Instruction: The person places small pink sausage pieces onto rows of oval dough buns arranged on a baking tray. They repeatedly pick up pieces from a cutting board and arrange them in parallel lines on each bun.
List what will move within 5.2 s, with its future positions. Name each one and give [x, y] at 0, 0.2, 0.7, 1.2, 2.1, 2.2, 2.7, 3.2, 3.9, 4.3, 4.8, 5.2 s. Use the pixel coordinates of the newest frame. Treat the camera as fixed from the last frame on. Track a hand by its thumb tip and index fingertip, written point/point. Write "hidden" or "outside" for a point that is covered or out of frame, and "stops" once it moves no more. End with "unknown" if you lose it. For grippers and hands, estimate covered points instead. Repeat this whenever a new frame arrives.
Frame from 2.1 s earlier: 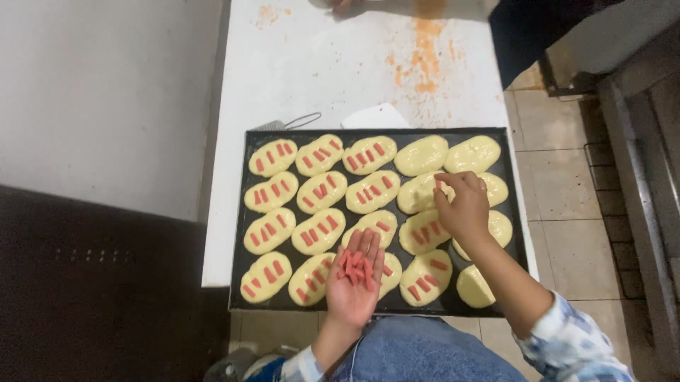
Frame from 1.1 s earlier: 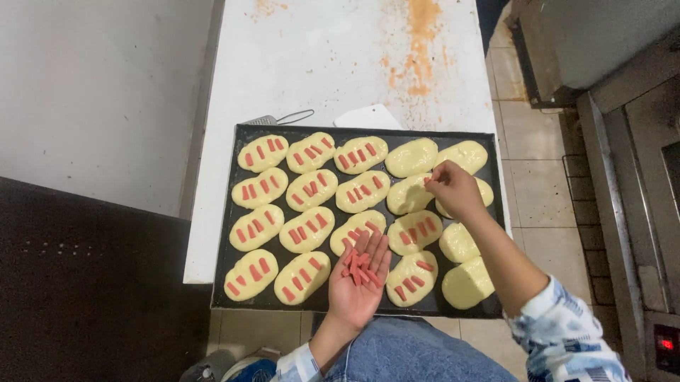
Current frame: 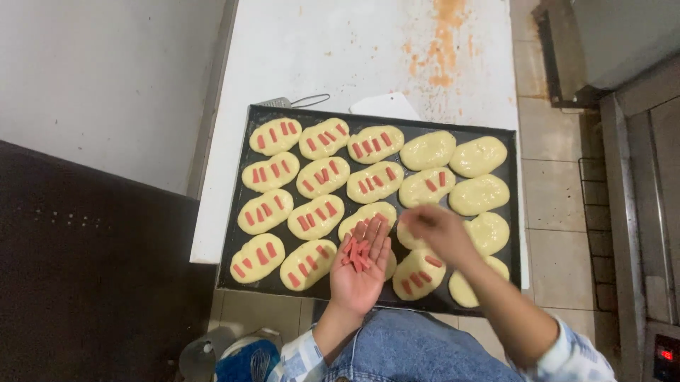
handful of pink sausage pieces: [357, 255] [359, 258] [357, 256] [355, 255] [356, 259] [356, 262] [356, 260] [354, 258] [344, 266] [333, 268] [310, 276] [306, 274]
pink sausage strip: [409, 220] [425, 186] [423, 192] stops
left hand: [348, 232]/[363, 220] [349, 238]/[364, 223] [347, 237]/[363, 223] [343, 236]/[360, 221] [347, 236]/[362, 224] [348, 236]/[363, 225] [351, 240]/[368, 228] [349, 240]/[366, 228] [331, 244]/[346, 233] [322, 248]/[335, 237] [296, 258]/[305, 245] [294, 257]/[303, 244]
right hand: [408, 224]/[403, 218] [428, 186]/[428, 187] [424, 191]/[426, 194] [415, 200]/[413, 195] [370, 264]/[368, 260] [369, 271]/[370, 266] [365, 271]/[361, 262] [358, 280]/[355, 276] [419, 193]/[418, 188] [409, 186]/[408, 182] [328, 173]/[326, 166] [331, 167]/[331, 167]

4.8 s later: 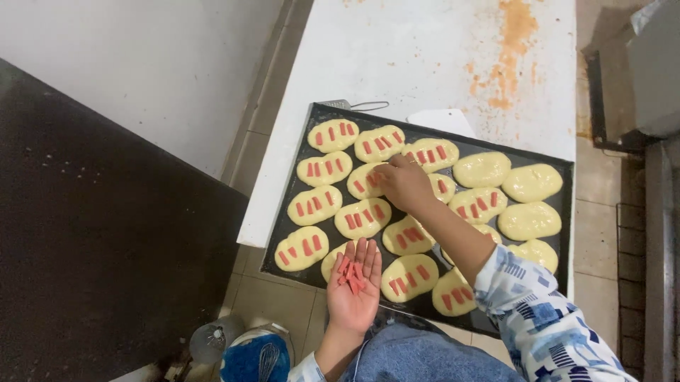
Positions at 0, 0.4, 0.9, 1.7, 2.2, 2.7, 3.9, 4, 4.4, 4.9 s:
handful of pink sausage pieces: [352, 275] [348, 273] [359, 269] [377, 274] [374, 278] [374, 278] [377, 275] stops
left hand: [340, 255]/[351, 244] [337, 254]/[348, 243] [349, 247]/[362, 237] [368, 253]/[382, 243] [365, 255]/[379, 247] [364, 256]/[378, 248] [368, 254]/[382, 245] stops
right hand: [377, 178]/[376, 172] [381, 173]/[380, 173] [457, 190]/[452, 183] [470, 210]/[473, 211] [476, 208]/[480, 219] [475, 207]/[480, 214] [474, 203]/[483, 217] [472, 203]/[478, 213] [466, 207]/[473, 211] [486, 207]/[490, 210]

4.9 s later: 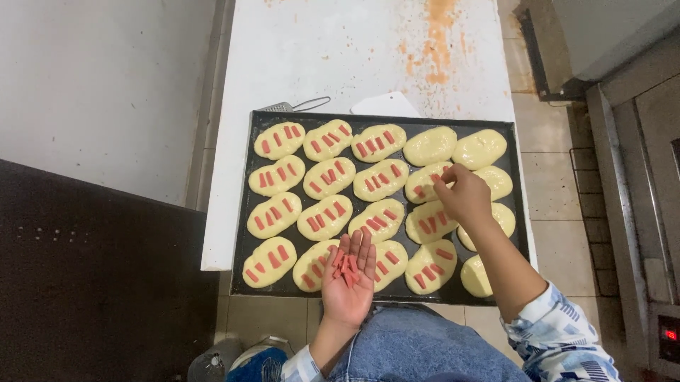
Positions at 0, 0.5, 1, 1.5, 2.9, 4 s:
handful of pink sausage pieces: [347, 268] [347, 270] [380, 255] [428, 268] [459, 279] [422, 276]
pink sausage strip: hidden hidden hidden [471, 254] [500, 217] [500, 217]
pink sausage strip: hidden hidden hidden hidden [493, 253] [491, 223]
left hand: [333, 248]/[347, 237] [335, 250]/[347, 239] [368, 232]/[385, 215] [422, 243]/[438, 230] [450, 255]/[465, 240] [425, 245]/[453, 235]
right hand: [439, 181]/[443, 182] [430, 189]/[424, 193] [433, 235]/[421, 220] [476, 249]/[474, 247] [498, 258]/[495, 247] [435, 264]/[432, 256]

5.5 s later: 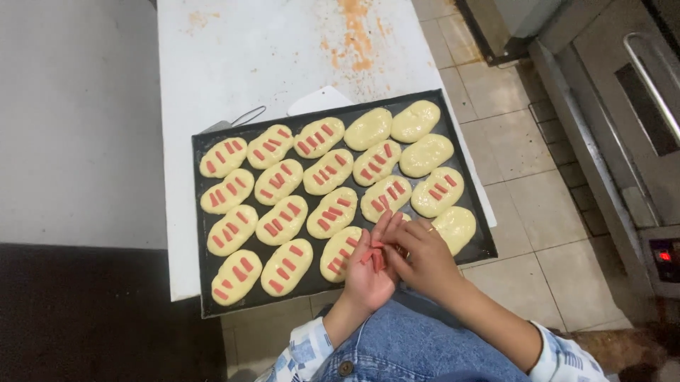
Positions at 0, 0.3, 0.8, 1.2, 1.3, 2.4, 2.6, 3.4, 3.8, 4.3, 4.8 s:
handful of pink sausage pieces: [374, 258] [356, 263] [355, 258] [370, 260] [376, 261] [395, 255] [394, 255] hidden hidden hidden hidden
pink sausage strip: [377, 245] [440, 203] [425, 201] stops
pink sausage strip: hidden hidden hidden hidden [388, 272] [459, 221] stops
pink sausage strip: hidden hidden hidden hidden hidden hidden hidden hidden hidden [415, 253] [445, 233]
left hand: [365, 229]/[388, 211] [342, 233]/[365, 211] [341, 232]/[364, 211] [366, 232]/[389, 213] [372, 233]/[396, 216] [380, 226]/[402, 210] [382, 226]/[403, 209] [385, 227]/[408, 239] [384, 228]/[405, 239] [393, 226]/[417, 232] [358, 226]/[389, 222]
right hand: [387, 249]/[381, 241] [440, 204]/[441, 200] [429, 219]/[425, 208] [381, 272]/[377, 255] [387, 277]/[383, 265] [461, 227]/[459, 214] [464, 226]/[461, 219] [459, 228]/[456, 221] [450, 230]/[454, 224] [419, 256]/[417, 245] [453, 241]/[451, 232]

